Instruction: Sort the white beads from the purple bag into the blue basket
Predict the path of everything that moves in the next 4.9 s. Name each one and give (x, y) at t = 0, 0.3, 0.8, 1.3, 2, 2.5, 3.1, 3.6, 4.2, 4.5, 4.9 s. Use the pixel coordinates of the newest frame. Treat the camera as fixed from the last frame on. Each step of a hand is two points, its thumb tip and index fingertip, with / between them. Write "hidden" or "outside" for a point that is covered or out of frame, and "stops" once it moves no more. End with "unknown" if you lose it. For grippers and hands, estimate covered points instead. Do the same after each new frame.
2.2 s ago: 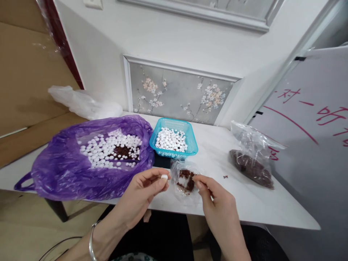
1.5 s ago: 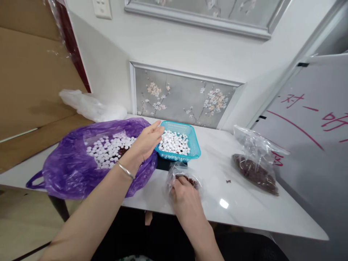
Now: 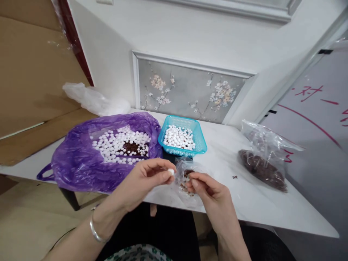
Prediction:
white bead: (171, 172) (183, 176) (187, 180) (185, 181) (169, 162) (164, 169) (168, 175) (163, 161) (183, 165) (191, 166) (197, 172)
left hand: (172, 174)/(173, 170) (184, 174)/(185, 173) (187, 178)/(189, 177) (187, 180)/(189, 179) (170, 164)/(171, 158) (166, 171)/(168, 165) (168, 179)/(172, 172) (164, 162)/(165, 156) (185, 163)/(187, 162) (192, 165)/(194, 163) (197, 172)/(200, 169)
right hand: (194, 180)/(188, 176) (197, 184)/(192, 178) (195, 186)/(191, 189) (197, 187)/(191, 190) (190, 231)/(184, 237) (148, 220)/(149, 211) (148, 260)/(146, 249) (173, 220)/(172, 216) (202, 186)/(198, 188) (205, 182)/(203, 179) (206, 180)/(203, 181)

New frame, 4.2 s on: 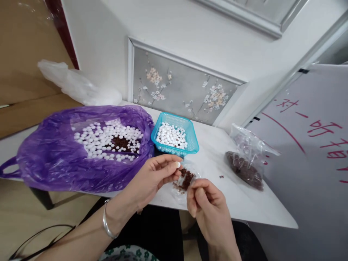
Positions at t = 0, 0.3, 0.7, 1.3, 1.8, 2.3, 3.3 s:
white bead: (178, 165) (185, 167) (191, 173) (189, 175) (188, 176) (174, 163) hidden
left hand: (180, 163)/(182, 162) (187, 165)/(189, 163) (192, 173)/(194, 170) (190, 176)/(194, 175) (188, 178)/(193, 175) (177, 165)/(179, 160) (177, 116)/(173, 117)
right hand: (196, 187)/(191, 188) (198, 183)/(197, 179) (200, 180)/(197, 181) (195, 181)/(193, 182) (193, 180)/(190, 184) (202, 191)/(197, 182) (135, 224)/(135, 213)

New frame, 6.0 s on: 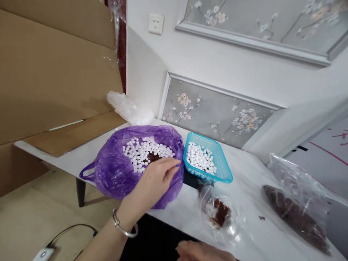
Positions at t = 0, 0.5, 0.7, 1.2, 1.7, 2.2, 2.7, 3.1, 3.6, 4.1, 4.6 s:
purple plastic bag: (136, 163) (136, 168) (136, 172) (139, 167) (140, 165) (141, 164) (141, 161) (142, 159) (143, 155) (142, 156) (141, 162)
left hand: (175, 169)/(182, 165) (135, 156)/(141, 158) (136, 163)/(143, 164) (143, 166)/(145, 159) (139, 151)/(142, 148) (150, 158)/(150, 147) (153, 163)/(154, 154) (151, 158)/(153, 157) (145, 137)/(143, 137) (150, 158)/(155, 154) (148, 180)/(148, 185)

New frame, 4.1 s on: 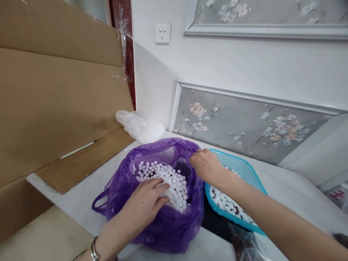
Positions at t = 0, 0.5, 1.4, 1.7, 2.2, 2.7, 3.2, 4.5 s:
purple plastic bag: (155, 194) (155, 200) (151, 197) (155, 194) (165, 209) (169, 219) (176, 234) (176, 234)
white bead: hidden hidden (184, 228) (184, 232) outside outside outside outside
left hand: (165, 196)/(171, 189) (165, 232)/(165, 240) (168, 229)/(171, 231) (150, 237)/(167, 234) (155, 246)/(165, 239) (178, 257)/(181, 240) outside outside
right hand: (190, 165)/(189, 160) (190, 180)/(189, 172) (187, 232)/(180, 228) (186, 239)/(179, 237) outside outside outside outside

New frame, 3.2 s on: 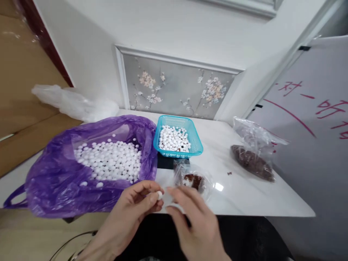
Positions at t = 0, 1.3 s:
white bead: (159, 195) (167, 190)
left hand: (160, 193)/(159, 190) (165, 190)/(165, 185)
right hand: (177, 202)/(168, 191) (194, 186)/(192, 190)

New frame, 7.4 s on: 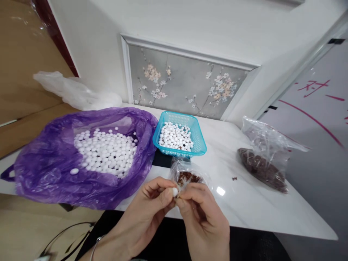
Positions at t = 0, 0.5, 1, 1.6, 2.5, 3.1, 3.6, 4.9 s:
white bead: (175, 191) (176, 193) (174, 188) (169, 184) (158, 190) (173, 131) hidden hidden
small brown clip: (178, 196) (178, 196) (175, 193) (171, 187) hidden hidden hidden hidden
left hand: (175, 191)/(172, 189) (175, 192)/(173, 192) (174, 188)/(172, 188) (169, 183)/(169, 182) (164, 195)/(158, 189) (178, 140)/(175, 129) (129, 146)/(138, 144) (183, 171)/(187, 170)
right hand: (181, 197)/(179, 202) (178, 194)/(182, 198) (179, 198)/(176, 195) (198, 196)/(194, 209) (200, 200)/(196, 197) (183, 184)/(175, 182) (180, 183)/(174, 186) (188, 178)/(187, 181)

